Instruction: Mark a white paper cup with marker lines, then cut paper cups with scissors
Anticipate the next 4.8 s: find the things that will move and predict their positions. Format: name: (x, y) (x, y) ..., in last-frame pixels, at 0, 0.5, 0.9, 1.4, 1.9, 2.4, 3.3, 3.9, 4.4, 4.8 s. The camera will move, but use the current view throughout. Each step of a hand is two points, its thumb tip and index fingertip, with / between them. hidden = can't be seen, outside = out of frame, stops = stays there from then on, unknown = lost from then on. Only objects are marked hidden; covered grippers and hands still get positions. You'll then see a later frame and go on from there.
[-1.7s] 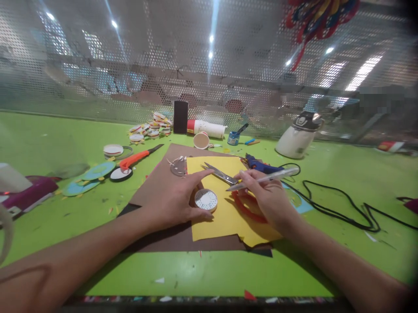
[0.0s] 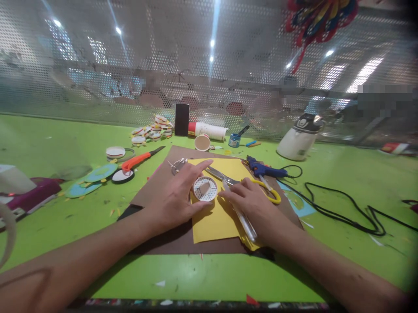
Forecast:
cut-down white paper cup with red edge and marker pattern: (205, 190) (206, 189) (202, 179) (203, 176) (208, 180) (215, 196) (225, 208) (222, 201) (203, 174) (178, 150)
white marker pen: (239, 213) (233, 220) stops
large scissors with red and yellow handles: (235, 184) (235, 184) (235, 184) (239, 186) (258, 165) (278, 170) (260, 176) (262, 178) (260, 177) (250, 182)
left hand: (208, 198)/(213, 162) (209, 196)/(214, 161) (203, 188)/(207, 153) (201, 188)/(200, 147) (205, 198)/(201, 138) (211, 213)/(211, 155) (222, 230)/(234, 190) (231, 222)/(224, 189) (209, 188)/(212, 158) (179, 150)/(185, 131)
right hand: (237, 211)/(221, 201) (241, 189)/(228, 185) (242, 191)/(243, 184) (256, 205)/(242, 182) (251, 184)/(244, 167) (253, 184)/(250, 174) (244, 198)/(238, 178) (240, 204)/(238, 179) (238, 200)/(239, 183) (243, 193)/(238, 188)

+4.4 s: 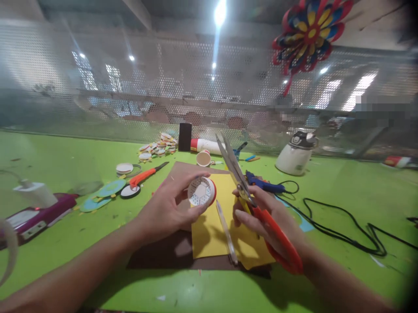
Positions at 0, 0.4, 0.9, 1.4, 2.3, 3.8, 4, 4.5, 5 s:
cut-down white paper cup with red edge and marker pattern: (202, 192) (181, 171) (197, 192) (207, 212) (211, 209) (226, 211) stops
large scissors with red and yellow handles: (248, 197) (242, 200) (247, 200) (224, 203) (235, 198) (250, 195) stops
left hand: (207, 204)/(209, 177) (181, 172)/(187, 154) (204, 206)/(198, 167) (224, 234)/(210, 190) (226, 232)/(213, 196) (222, 212)/(227, 200) (221, 211)/(231, 205) (223, 213)/(233, 207) (227, 219)/(237, 206)
right hand: (232, 216)/(234, 200) (238, 209)/(235, 204) (232, 206)/(236, 198) (212, 223)/(221, 199) (218, 213)/(223, 197) (231, 199)/(235, 203) (233, 198)/(236, 206) (233, 198)/(237, 205) (235, 200)/(237, 199)

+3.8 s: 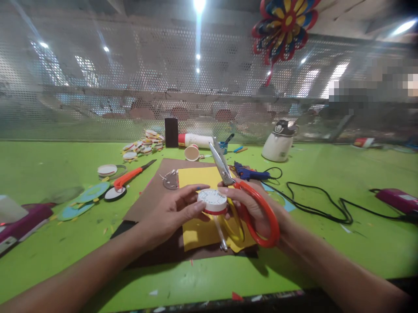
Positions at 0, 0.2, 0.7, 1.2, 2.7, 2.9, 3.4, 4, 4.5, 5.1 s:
left hand: (208, 203)/(213, 191) (207, 203)/(218, 196) (209, 204)/(220, 198) (212, 210)/(223, 196) (197, 202)/(202, 188) (198, 202)/(203, 188) (200, 202)/(206, 188) (199, 203)/(203, 189) (200, 206)/(200, 191) (201, 211)/(199, 194)
right hand: (216, 190)/(221, 193) (218, 189)/(222, 196) (218, 189)/(223, 195) (219, 190)/(223, 189) (217, 207)/(223, 182) (217, 205)/(223, 181) (217, 204)/(221, 182) (217, 206)/(221, 180) (218, 204)/(221, 182) (217, 203)/(223, 182)

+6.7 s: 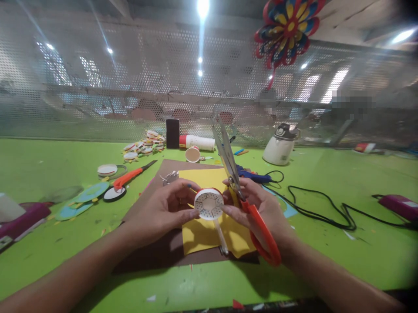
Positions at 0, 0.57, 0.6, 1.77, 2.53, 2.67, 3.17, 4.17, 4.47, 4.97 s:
cut-down white paper cup with red edge and marker pattern: (209, 203) (209, 210) (209, 210) (206, 205) (205, 205) (204, 205) (204, 205) (166, 173) (139, 151) (151, 159)
large scissors with red and yellow handles: (238, 191) (235, 192) (235, 192) (233, 193) (235, 198) (234, 198) (228, 204) (226, 207) (227, 217) (226, 216)
left hand: (202, 214)/(202, 195) (207, 224)/(214, 193) (208, 225)/(215, 195) (207, 222)/(203, 189) (203, 219)/(201, 193) (204, 219)/(202, 192) (208, 224)/(208, 190) (160, 187)/(174, 155) (130, 164)/(145, 133) (146, 170)/(155, 142)
right hand: (218, 215)/(225, 186) (217, 208)/(222, 187) (216, 208)/(222, 187) (217, 208)/(221, 188) (216, 214)/(222, 189) (215, 215)/(221, 189) (210, 223)/(215, 196) (232, 231)/(213, 219) (221, 239)/(216, 217) (217, 237)/(214, 226)

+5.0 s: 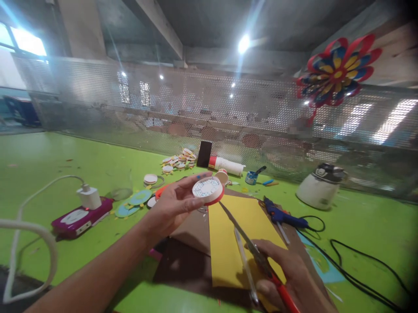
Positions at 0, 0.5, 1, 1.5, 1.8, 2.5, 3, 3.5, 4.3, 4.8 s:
cut-down white paper cup with red edge and marker pattern: (208, 190) (209, 196) (210, 197) (209, 195) (209, 196) (212, 197) (214, 203) (214, 203) (215, 201) (209, 206)
left hand: (206, 201)/(210, 175) (207, 214)/(215, 178) (207, 215)/(215, 179) (207, 214)/(215, 178) (208, 216)/(214, 179) (210, 218)/(216, 181) (212, 226)/(218, 182) (212, 227)/(219, 184) (215, 221)/(217, 184) (206, 222)/(221, 190)
right hand: (253, 279)/(247, 264) (258, 277)/(247, 253) (264, 281)/(251, 249) (266, 283)/(258, 248) (268, 287)/(254, 249) (262, 293)/(254, 253) (257, 272)/(251, 272) (259, 270)/(254, 283) (257, 270)/(250, 276) (253, 272)/(252, 271)

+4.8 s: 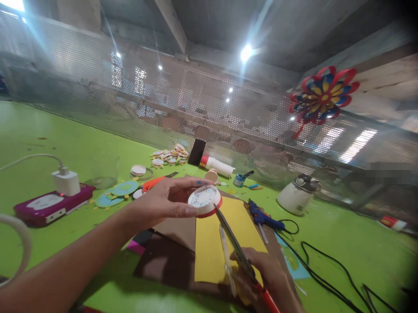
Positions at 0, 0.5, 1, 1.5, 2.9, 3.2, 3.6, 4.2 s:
left hand: (202, 216)/(217, 187) (199, 215)/(213, 189) (194, 217)/(211, 192) (192, 215)/(210, 188) (194, 217)/(214, 192) (194, 216)/(214, 191) (193, 217)/(213, 192) (193, 218)/(211, 194)
right hand: (235, 268)/(233, 268) (234, 271)/(231, 271) (236, 272)/(231, 272) (234, 273)/(235, 276) (241, 283)/(230, 269) (245, 285)/(229, 265) (244, 285)/(230, 267) (242, 284)/(230, 270)

